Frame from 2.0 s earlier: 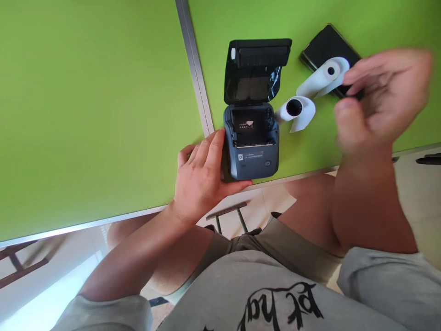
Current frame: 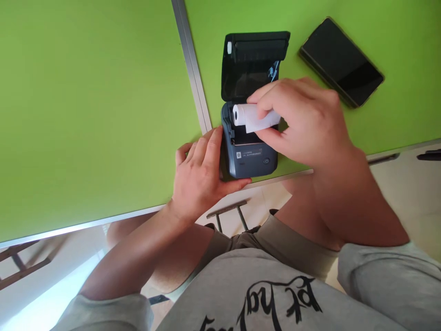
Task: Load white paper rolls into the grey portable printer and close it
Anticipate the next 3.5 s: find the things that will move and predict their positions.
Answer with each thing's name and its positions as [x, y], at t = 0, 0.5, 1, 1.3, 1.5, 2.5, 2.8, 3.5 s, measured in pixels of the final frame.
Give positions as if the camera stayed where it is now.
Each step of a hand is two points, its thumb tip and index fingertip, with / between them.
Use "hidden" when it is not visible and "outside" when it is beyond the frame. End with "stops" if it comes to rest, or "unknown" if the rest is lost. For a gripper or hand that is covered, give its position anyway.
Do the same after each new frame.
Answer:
thick white paper roll with narrow core: [255, 116] [253, 136] [250, 134] [252, 138] [254, 150] [256, 154] stops
left hand: [254, 178]/[224, 127] [250, 165]/[226, 122] [256, 144]/[227, 84] [254, 149]/[225, 85] [259, 146]/[233, 80] [256, 130]/[238, 100] [257, 130]/[235, 99] [256, 187]/[229, 122]
right hand: [265, 121]/[257, 122] [262, 148]/[270, 156] [252, 157]/[261, 166] [267, 167]/[272, 165] [270, 179]/[285, 181] [267, 129]/[297, 146] [268, 128]/[298, 143] [268, 130]/[288, 146]

